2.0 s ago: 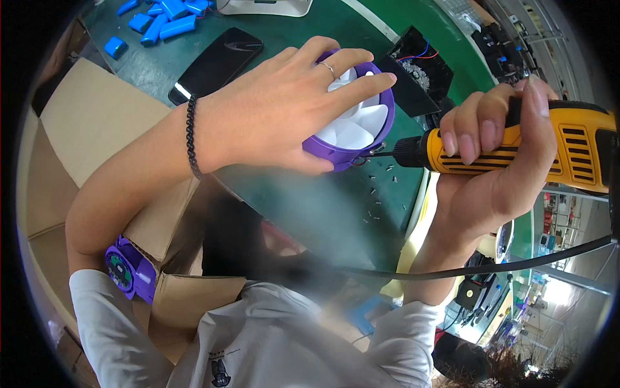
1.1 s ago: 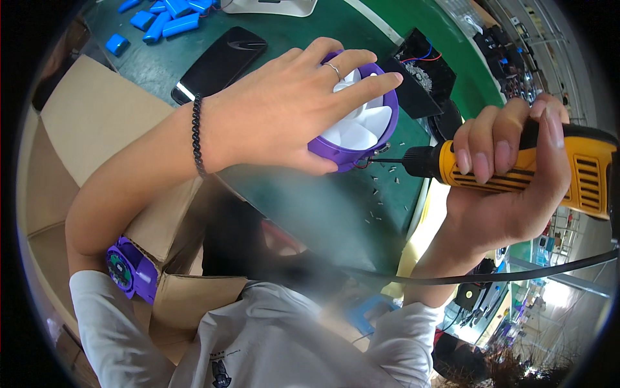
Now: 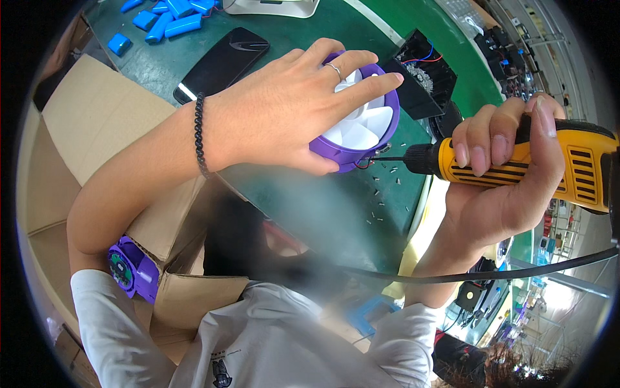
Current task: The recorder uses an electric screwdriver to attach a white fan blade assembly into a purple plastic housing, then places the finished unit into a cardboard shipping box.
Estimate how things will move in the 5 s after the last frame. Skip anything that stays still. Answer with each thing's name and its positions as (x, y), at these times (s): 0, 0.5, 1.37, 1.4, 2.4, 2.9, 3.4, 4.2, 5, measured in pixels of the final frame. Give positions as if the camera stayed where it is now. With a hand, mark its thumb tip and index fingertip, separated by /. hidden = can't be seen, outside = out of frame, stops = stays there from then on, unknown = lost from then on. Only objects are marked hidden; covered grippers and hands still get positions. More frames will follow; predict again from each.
purple fan housing with white blades: (355, 112) (355, 112) (354, 112) (355, 112) (355, 115) (350, 119) (351, 120) (339, 128) (360, 128)
yellow electric screwdriver: (528, 165) (526, 162) (529, 165) (530, 165) (540, 185) (523, 160) (522, 157) (543, 184) (514, 186)

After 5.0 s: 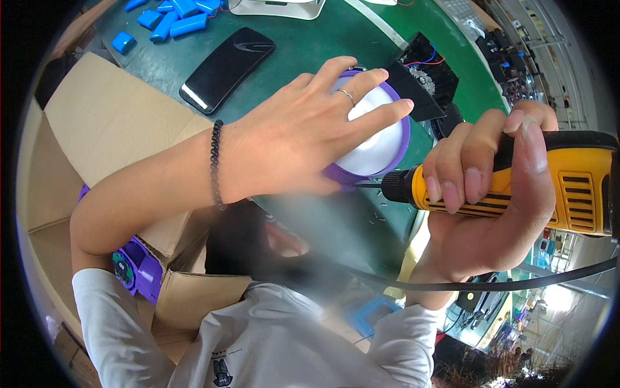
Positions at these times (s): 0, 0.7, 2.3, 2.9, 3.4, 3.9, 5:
left hand: (334, 169)/(408, 109) (339, 165)/(395, 99) (337, 170)/(386, 110) (362, 176)/(425, 103) (339, 184)/(398, 121) (339, 179)/(395, 117) (324, 173)/(393, 120)
right hand: (537, 118)/(506, 106) (543, 138)/(510, 115) unknown

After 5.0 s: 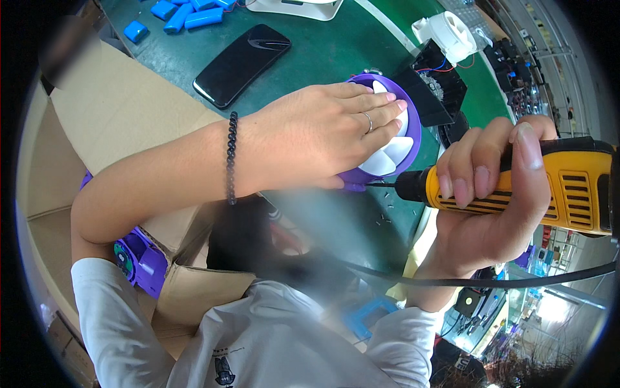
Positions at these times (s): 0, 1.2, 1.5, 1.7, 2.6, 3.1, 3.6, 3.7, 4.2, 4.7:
yellow electric screwdriver: (518, 186) (529, 206) (523, 207) (524, 203) (523, 215) (530, 216) (526, 215) (532, 222) (531, 223) (549, 221)
left hand: (334, 172)/(404, 124) (333, 172)/(402, 126) (334, 170)/(404, 124) (333, 172)/(403, 126) (333, 167)/(405, 126) (333, 167)/(403, 128) (333, 170)/(404, 128) (333, 171)/(405, 129) (332, 170)/(408, 128) (322, 157)/(432, 99)
right hand: (530, 133)/(512, 128) (556, 169)/(543, 148) (553, 179)/(536, 152) (546, 167)/(529, 144) (561, 193)/(542, 164) (564, 188)/(549, 165) (551, 175)/(535, 150) (560, 188)/(546, 160) (556, 185)/(546, 164) (563, 175)/(560, 158)

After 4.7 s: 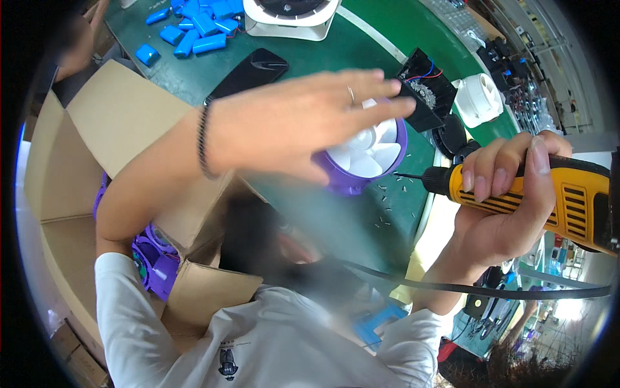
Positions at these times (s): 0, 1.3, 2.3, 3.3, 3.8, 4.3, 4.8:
purple fan housing with white blades: (362, 144) (346, 158) (332, 124) (348, 166) stops
yellow electric screwdriver: (528, 196) (574, 211) (563, 141) (536, 159) (534, 165) (523, 165) (538, 174)
green circuit board with display: hidden (344, 157) (334, 123) (356, 168) stops
left hand: (320, 162)/(409, 101) (290, 142)/(333, 149) (324, 71)/(326, 65) (347, 112)/(351, 117) stops
right hand: (534, 147)/(531, 133) (588, 184)/(584, 182) (570, 105)/(541, 92) unknown

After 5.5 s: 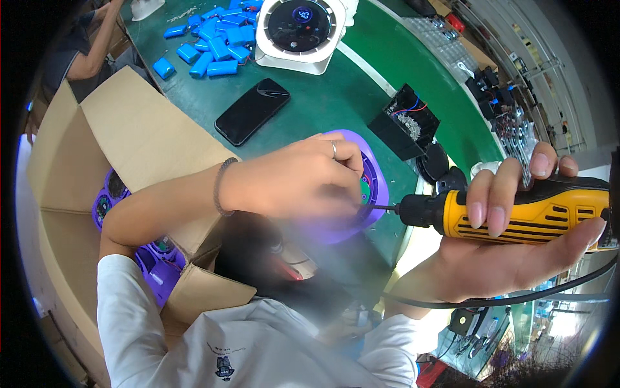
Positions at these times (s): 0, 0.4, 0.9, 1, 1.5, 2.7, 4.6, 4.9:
yellow electric screwdriver: (518, 211) (501, 128) (484, 113) (481, 111) (476, 111) (472, 107) hidden (547, 261)
green circuit board with display: (354, 189) (340, 185) (345, 191) (342, 191) (340, 194) (338, 195) (342, 197) (342, 197)
left hand: (344, 220)/(351, 204) (338, 143)/(340, 137) (341, 148)/(345, 145) (338, 148)/(345, 144) (336, 146)/(346, 146) (338, 150)/(347, 147) (329, 159)/(343, 159) (330, 158)/(346, 158)
right hand: (598, 231)/(563, 154) (565, 121)/(508, 81) (563, 115)/(491, 70) (561, 121)/(490, 68) (551, 104)/(481, 53) (529, 65)/(473, 57) unknown

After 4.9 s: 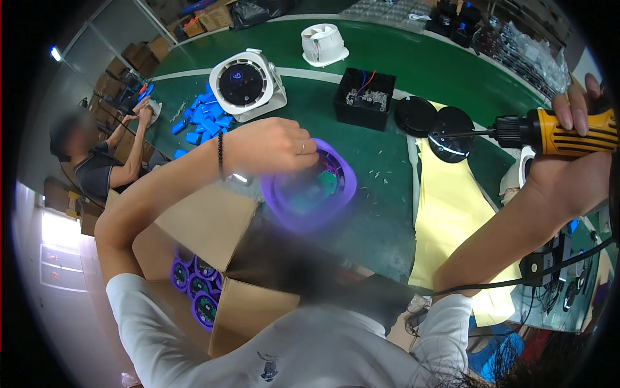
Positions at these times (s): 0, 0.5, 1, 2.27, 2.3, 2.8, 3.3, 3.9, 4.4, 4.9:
purple fan housing with white blades: (309, 185) (309, 185) (309, 185) (306, 177) (306, 175) (314, 168) (308, 168) (307, 175) (300, 177) (298, 180)
yellow electric screwdriver: (567, 132) (562, 130) (567, 125) (578, 130) (576, 128) (548, 219) stops
green circuit board with display: (313, 184) (313, 184) (313, 184) (311, 171) (311, 169) (316, 159) hidden hidden (283, 152) (289, 156)
left hand: (296, 162)/(307, 156) (295, 163)/(310, 156) (355, 94)/(354, 92) (277, 183)/(283, 146) (279, 176)/(282, 140) (321, 162)/(321, 143) (324, 161)/(315, 148) (303, 158)/(296, 154) (295, 147)/(286, 149) (294, 139)/(290, 144)

